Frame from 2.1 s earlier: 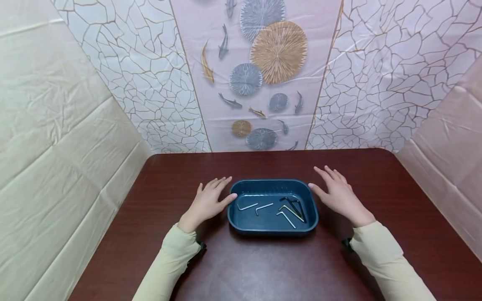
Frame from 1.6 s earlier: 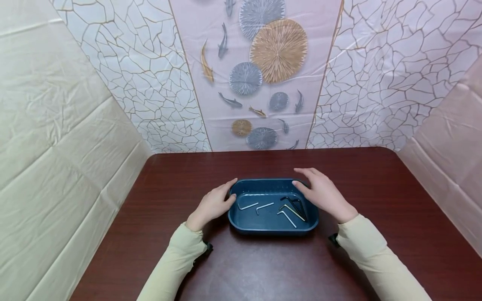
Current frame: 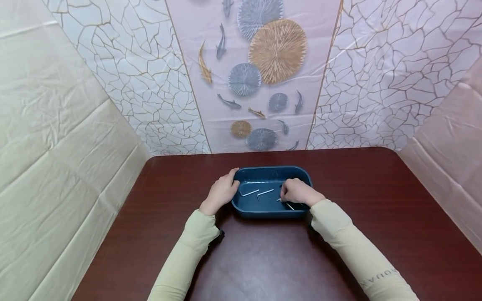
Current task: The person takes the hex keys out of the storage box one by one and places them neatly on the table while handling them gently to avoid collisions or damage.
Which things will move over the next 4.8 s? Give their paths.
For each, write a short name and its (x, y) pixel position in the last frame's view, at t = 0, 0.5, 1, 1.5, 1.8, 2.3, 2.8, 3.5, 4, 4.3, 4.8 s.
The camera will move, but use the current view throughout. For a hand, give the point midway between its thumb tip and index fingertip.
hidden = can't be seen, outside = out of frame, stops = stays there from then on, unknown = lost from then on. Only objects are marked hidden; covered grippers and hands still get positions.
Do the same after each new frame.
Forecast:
medium silver hex key: (288, 205) (285, 201) (286, 195) (279, 184) (274, 186) (264, 197) (257, 207) (248, 227) (247, 234) (248, 236) (249, 238)
right hand: (286, 199) (287, 197) (284, 189) (281, 175) (276, 176) (266, 186) (258, 195) (249, 216) (249, 223) (250, 225) (250, 227)

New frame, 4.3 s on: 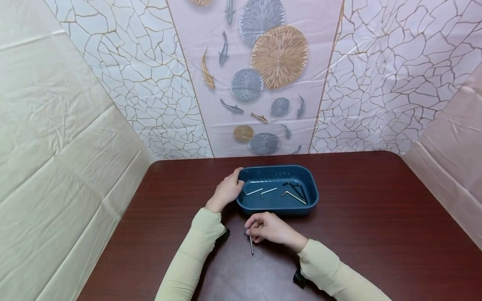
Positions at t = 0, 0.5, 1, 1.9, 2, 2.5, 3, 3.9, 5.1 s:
right hand: (252, 229) (253, 232) (253, 232) (254, 232) (255, 232) (255, 232) (256, 232) (252, 224) (272, 187)

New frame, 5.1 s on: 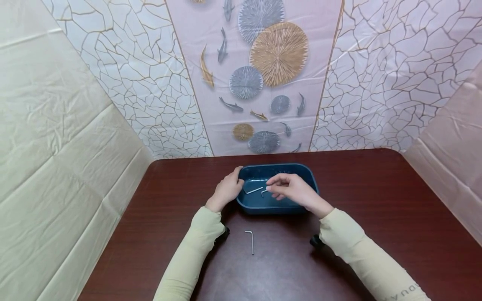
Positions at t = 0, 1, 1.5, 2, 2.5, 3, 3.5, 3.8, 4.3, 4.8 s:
long gold-tinted hex key: (295, 195) (295, 195) (292, 196) (288, 196) (287, 197) (286, 196) (283, 191) (283, 187) (285, 191) (285, 192)
right hand: (272, 186) (285, 184) (285, 188) (289, 193) (289, 195) (287, 196) (285, 190) (285, 187) (284, 183) (285, 179)

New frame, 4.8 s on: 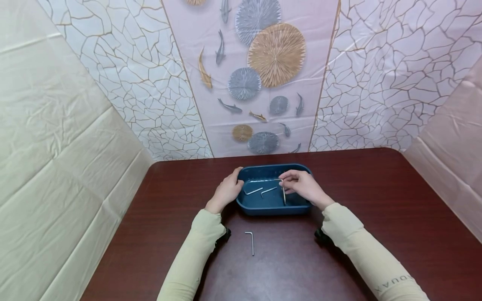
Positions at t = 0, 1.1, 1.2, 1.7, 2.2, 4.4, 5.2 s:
long gold-tinted hex key: (284, 192) (274, 193) (274, 193) (276, 204) (271, 219) (265, 240) (265, 239)
right hand: (285, 180) (276, 183) (277, 183) (277, 192) (271, 206) (266, 228) (266, 229)

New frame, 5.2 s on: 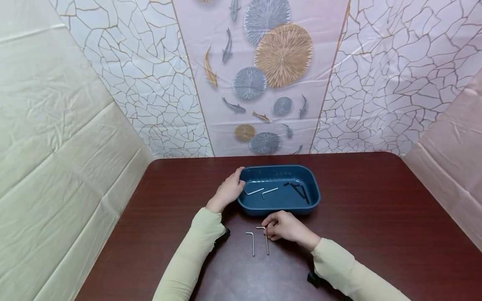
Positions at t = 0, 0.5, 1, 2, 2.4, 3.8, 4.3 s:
right hand: (268, 229) (268, 229) (270, 229) (271, 231) (269, 229) (283, 191) (279, 189)

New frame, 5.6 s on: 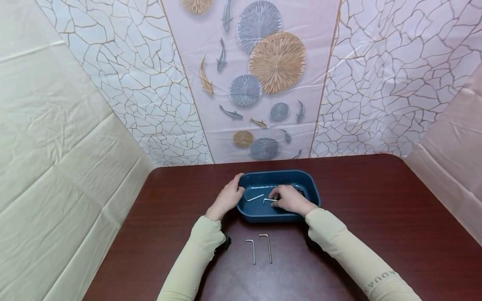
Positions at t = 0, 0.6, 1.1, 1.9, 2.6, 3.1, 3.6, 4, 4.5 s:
small silver hex key: (270, 200) (271, 205) (270, 206) (269, 201) (269, 184) (279, 188) (280, 189) (284, 196) (289, 213)
right hand: (274, 200) (277, 204) (278, 206) (274, 202) (275, 187) (281, 183) (283, 191) (285, 194) (288, 206)

